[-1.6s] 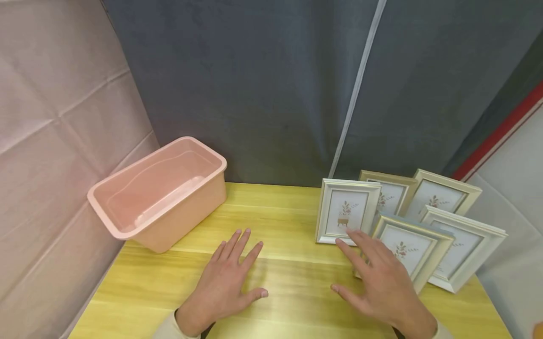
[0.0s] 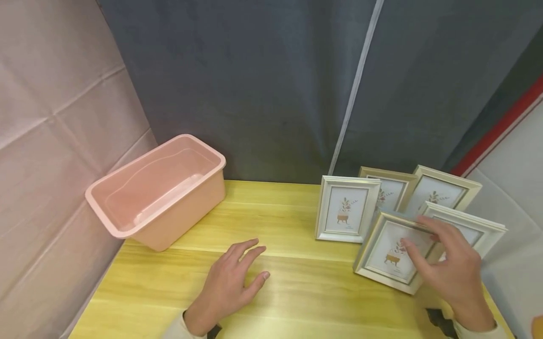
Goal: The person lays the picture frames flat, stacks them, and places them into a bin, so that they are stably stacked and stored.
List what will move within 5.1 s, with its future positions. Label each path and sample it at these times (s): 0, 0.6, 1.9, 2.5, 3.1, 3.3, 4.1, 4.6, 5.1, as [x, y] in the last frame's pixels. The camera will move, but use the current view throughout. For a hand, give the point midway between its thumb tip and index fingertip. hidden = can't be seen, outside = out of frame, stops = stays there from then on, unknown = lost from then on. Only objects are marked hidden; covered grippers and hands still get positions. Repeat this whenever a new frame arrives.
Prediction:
champagne-gold picture frame: [400, 252] [400, 252] [398, 260] [381, 268] [351, 273] [341, 273] [321, 268] [320, 265] [320, 260]
left hand: [266, 263] [271, 268] [281, 274] [283, 272] [297, 263] [305, 263] [304, 266] [294, 265] [286, 263]
right hand: [415, 231] [430, 230] [428, 238] [411, 241] [379, 240] [368, 240] [349, 235] [351, 239] [356, 243]

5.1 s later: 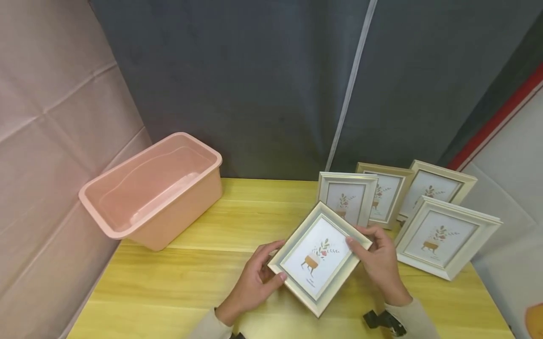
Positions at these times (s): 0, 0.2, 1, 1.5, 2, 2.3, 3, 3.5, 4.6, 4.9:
champagne-gold picture frame: [319, 257] [319, 254] [314, 253] [303, 267] [299, 268] [298, 268] stops
left hand: [285, 261] [284, 260] [274, 254] [265, 252] stops
right hand: [354, 239] [355, 241] [348, 241] [336, 252] [330, 255] [327, 257] [326, 260] [327, 259] [366, 209] [375, 190]

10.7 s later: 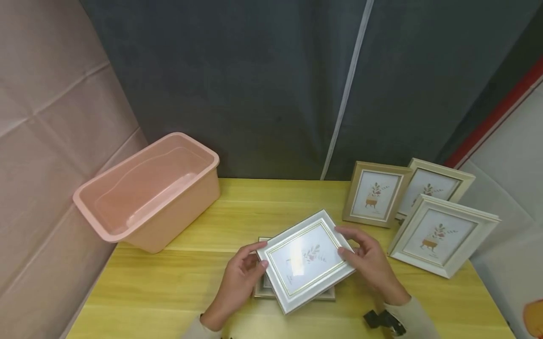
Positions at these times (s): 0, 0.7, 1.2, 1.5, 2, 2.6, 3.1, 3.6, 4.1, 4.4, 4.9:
white picture frame with gold trim: [305, 260] [297, 263] stops
left hand: [267, 255] [260, 245] [260, 244] [260, 243] [262, 244] [261, 244] [262, 245] [262, 250] stops
right hand: [339, 242] [330, 253] [326, 259] [326, 260] [326, 261] [327, 261] [334, 254] [362, 239] [399, 228] [423, 221] [454, 215]

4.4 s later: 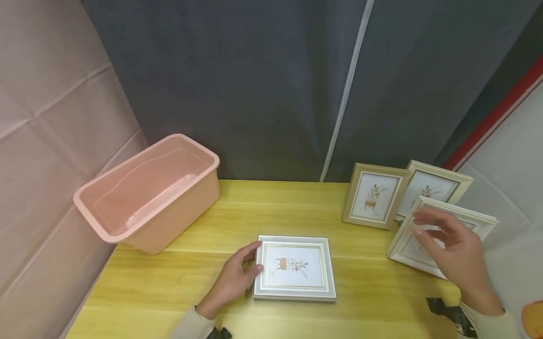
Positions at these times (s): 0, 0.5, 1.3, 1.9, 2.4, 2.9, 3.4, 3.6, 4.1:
white picture frame with gold trim: [438, 236] [438, 236] [438, 237] [438, 238] [432, 239] [428, 240] [411, 242] [402, 244] [383, 243]
right hand: [421, 222] [452, 216] [480, 211] [476, 215] [470, 219] [468, 217] [450, 217] [440, 217] [417, 217]

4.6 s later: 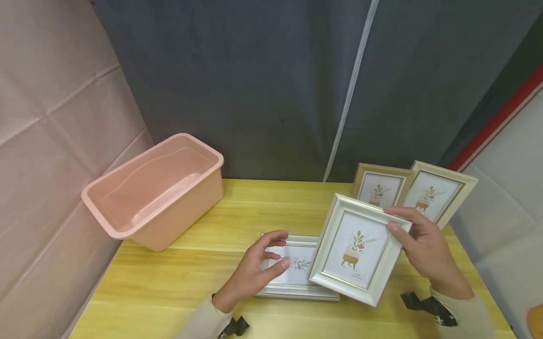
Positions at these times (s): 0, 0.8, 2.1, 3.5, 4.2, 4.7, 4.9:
white picture frame with gold trim: [358, 250] [331, 264] [324, 250] [305, 256] [297, 259] stops
left hand: [287, 249] [315, 266] [282, 259] [267, 252] [261, 244] [263, 247] [263, 248]
right hand: [390, 219] [360, 229] [360, 230] [343, 248] [331, 256] stops

